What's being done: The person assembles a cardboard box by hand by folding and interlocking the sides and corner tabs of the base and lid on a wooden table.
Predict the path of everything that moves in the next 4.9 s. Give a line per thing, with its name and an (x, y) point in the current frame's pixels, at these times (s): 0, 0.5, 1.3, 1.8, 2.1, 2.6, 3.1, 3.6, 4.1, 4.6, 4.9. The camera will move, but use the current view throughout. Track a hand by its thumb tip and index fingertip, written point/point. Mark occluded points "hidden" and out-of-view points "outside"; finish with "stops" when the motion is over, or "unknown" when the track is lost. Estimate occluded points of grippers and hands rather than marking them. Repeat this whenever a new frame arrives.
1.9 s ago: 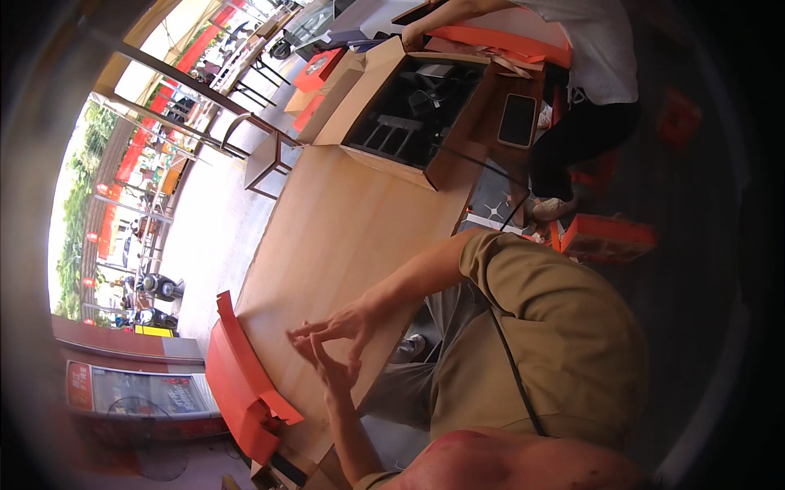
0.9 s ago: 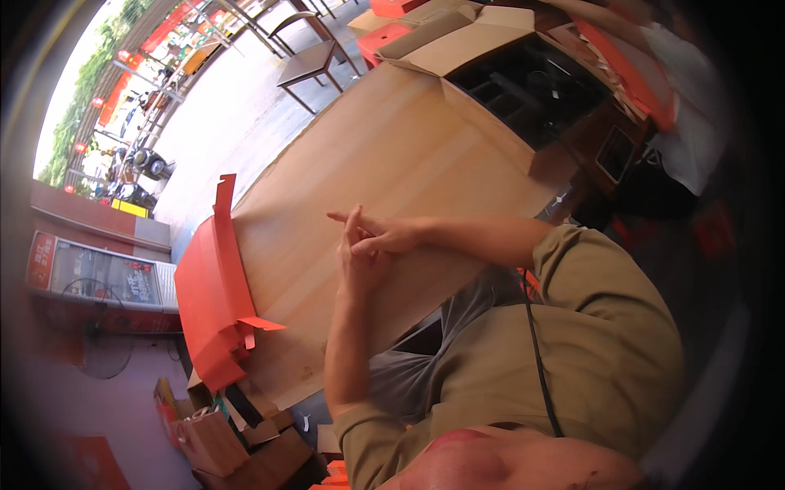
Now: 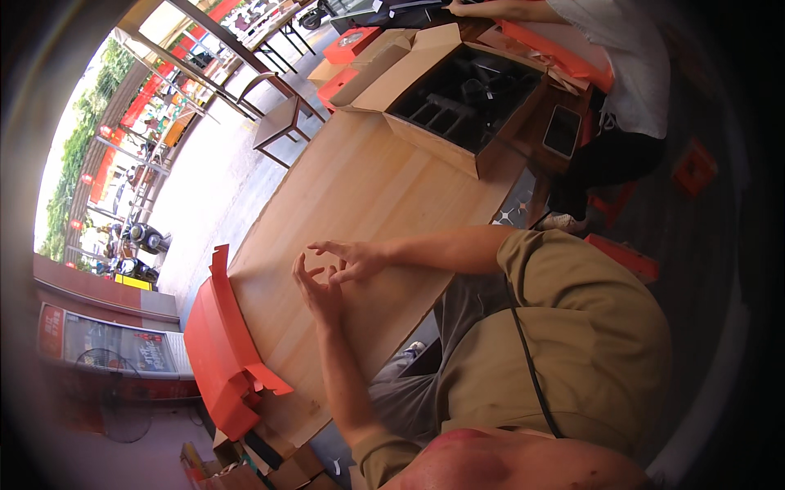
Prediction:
navy box blank with white inside: hidden hidden hidden (422, 37) (434, 93) (459, 79) (436, 57) (433, 43) (449, 54) stops
stack of navy box blanks with divider tray: (411, 16) hidden hidden (450, 107) (483, 177) (498, 164) (451, 142) (455, 126) (422, 133) stops
left hand: (331, 269)/(301, 254) (332, 269)/(303, 253) (328, 270)/(303, 254) (330, 264)/(305, 249) (303, 266)/(301, 247) (366, 183)/(358, 158) (321, 147)/(347, 136) (370, 126)/(346, 115) (358, 236)/(339, 214) (332, 256)/(318, 244) (331, 255)/(317, 243)
right hand: (332, 284)/(308, 245) (334, 283)/(307, 247) (344, 187)/(357, 150) (457, 118)/(449, 111) (568, 128)/(530, 107) (558, 112)/(533, 96) (483, 119)/(476, 115) (459, 122)/(458, 117) (417, 158)/(411, 170) (502, 150)/(490, 122) (478, 218)/(458, 192)

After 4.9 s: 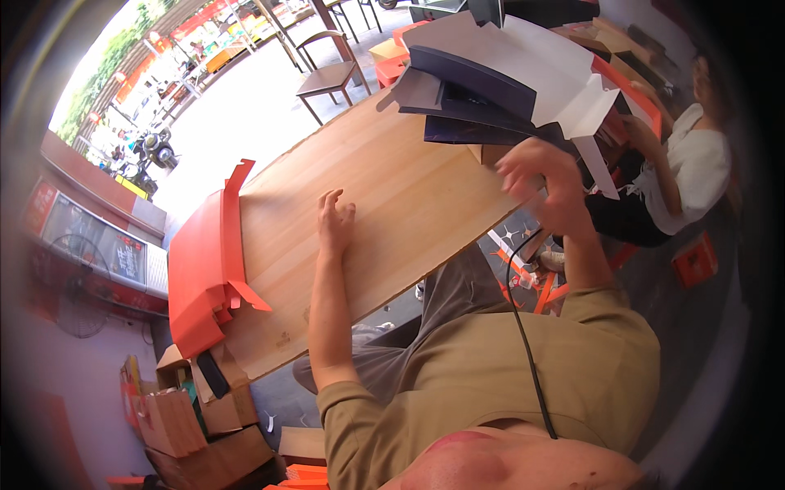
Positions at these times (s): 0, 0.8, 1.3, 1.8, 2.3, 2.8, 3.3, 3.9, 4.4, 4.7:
navy box blank with white inside: (515, 71) (515, 71) (509, 65) (519, 38) (288, 141) (320, 175) (326, 170) (316, 193) (316, 204) (309, 209)
left hand: (349, 206)/(339, 191) (343, 210)/(337, 199) (340, 212)/(335, 201) (353, 210)/(345, 198) (353, 216)/(348, 206) (334, 252)/(323, 234) (323, 257)/(318, 251) (343, 263)/(330, 256) (358, 289)/(340, 272) (244, 369)/(218, 376)
right hand: (510, 188)/(501, 161) (476, 231)/(469, 210) (506, 123)/(511, 88) (496, 57)/(496, 50) (346, 195)/(344, 191) (391, 208)/(383, 211) (402, 190)/(378, 185) (429, 124)/(424, 110) (412, 203)/(402, 182) (385, 214)/(378, 191)

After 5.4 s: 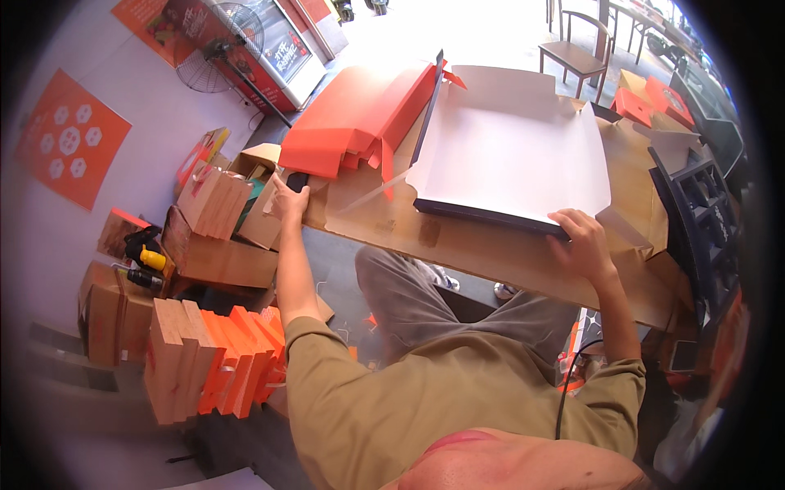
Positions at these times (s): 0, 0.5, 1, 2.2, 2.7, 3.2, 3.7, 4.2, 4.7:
navy box blank with white inside: (509, 149) (524, 142) (536, 145) (535, 140) (533, 139) (484, 147) (515, 172) (520, 180) (531, 174)
left hand: (307, 187)/(274, 173) (381, 220)/(363, 196) (464, 237)/(449, 221) (429, 203)/(429, 184) (487, 209)/(502, 195) (345, 144)/(344, 129) (371, 219)/(376, 211) (435, 270)/(449, 237) (453, 219)/(455, 200)
right hand: (555, 239)/(555, 219) (593, 213)/(588, 199) (582, 207)/(586, 192) (590, 200)/(591, 185) (608, 196)/(619, 183) (607, 204)/(580, 196) (616, 196)/(618, 191) (627, 238)/(624, 250) (576, 243)/(580, 209)

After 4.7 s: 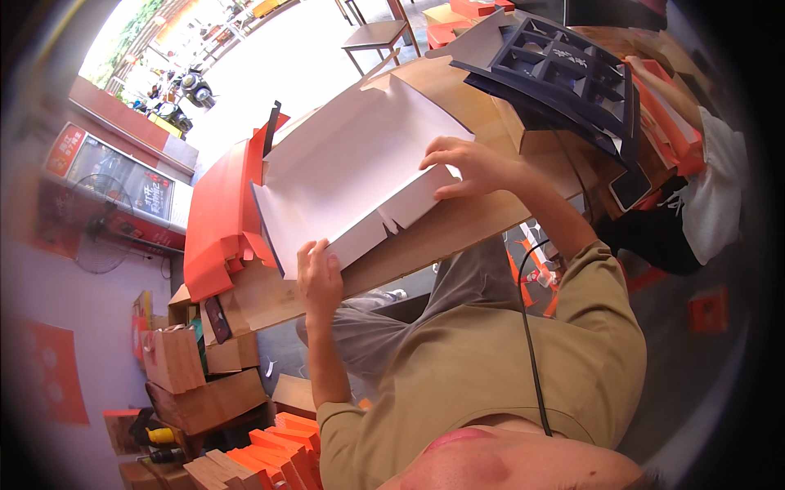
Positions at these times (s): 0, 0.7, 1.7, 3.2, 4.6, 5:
navy box blank with white inside: (362, 175) (367, 168) (369, 151) (368, 187) (375, 182) (373, 182)
left hand: (330, 257)/(322, 241) (374, 252)/(348, 234) (376, 218)/(366, 199) (300, 214)/(285, 203) (353, 223)/(353, 217) (348, 227)/(346, 228)
right hand: (439, 197)/(424, 167) (410, 236)/(406, 202) (402, 202)/(390, 179) (441, 143)/(437, 108) (425, 182)/(403, 148) (421, 188)/(424, 174)

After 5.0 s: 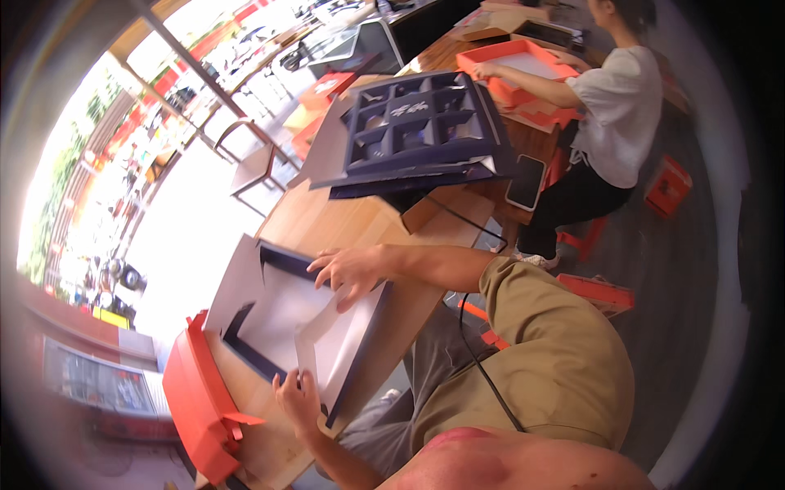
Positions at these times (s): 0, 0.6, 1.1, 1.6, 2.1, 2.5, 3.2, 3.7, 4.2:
navy box blank with white inside: (304, 325) (307, 333) (302, 334) (312, 335) (322, 335) (324, 334) (322, 333) (326, 332) (323, 340)
left hand: (305, 372)/(303, 373) (302, 394)/(299, 397) (286, 412)/(287, 404) (299, 403)/(300, 402) (301, 404)/(303, 403) (302, 401)/(305, 399) (312, 397)/(313, 388) (316, 405)/(318, 401) (308, 410)/(311, 401)
right hand: (346, 311)/(344, 295) (336, 320)/(334, 307) (334, 320)/(337, 307) (361, 318)/(357, 288) (390, 314)/(374, 291) (367, 316)/(355, 309) (356, 337)/(356, 331) (372, 340)/(371, 333) (291, 264)/(270, 240)

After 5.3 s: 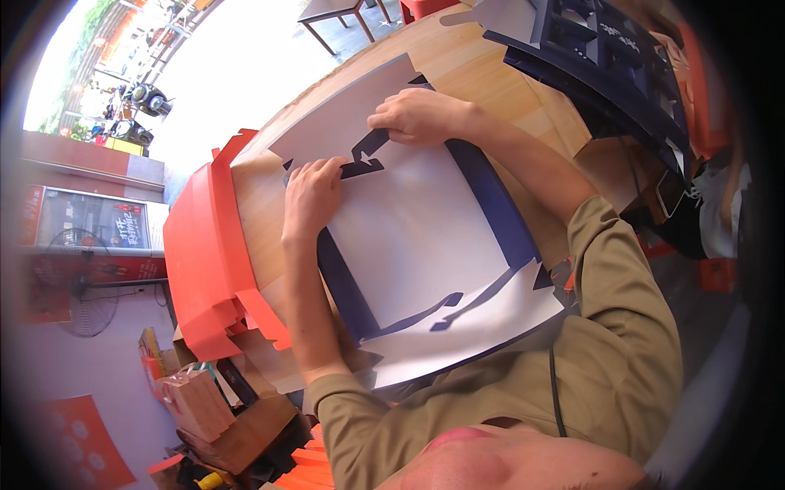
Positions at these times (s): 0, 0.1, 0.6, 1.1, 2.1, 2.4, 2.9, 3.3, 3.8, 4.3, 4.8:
navy box blank with white inside: (411, 233) (411, 232) (414, 230) (414, 233) (408, 211) (401, 212) stops
left hand: (338, 170)/(344, 162) (337, 169)/(342, 162) (338, 168)/(341, 162) (333, 165)/(334, 159) (296, 162)/(292, 154) (292, 166)/(284, 164) (285, 170)/(288, 173) (281, 169)/(274, 173) (284, 175)/(280, 173) (284, 179)/(282, 172) (279, 184)/(278, 176)
right hand: (391, 132)/(381, 128) (392, 133)/(382, 129) (392, 138)/(385, 133) (398, 140)/(392, 137) (406, 90)/(400, 79) (402, 90)/(401, 84) (395, 84)/(396, 83) (390, 93)/(397, 73) (396, 94)/(393, 87) (405, 91)/(389, 93) (411, 94)/(387, 92)

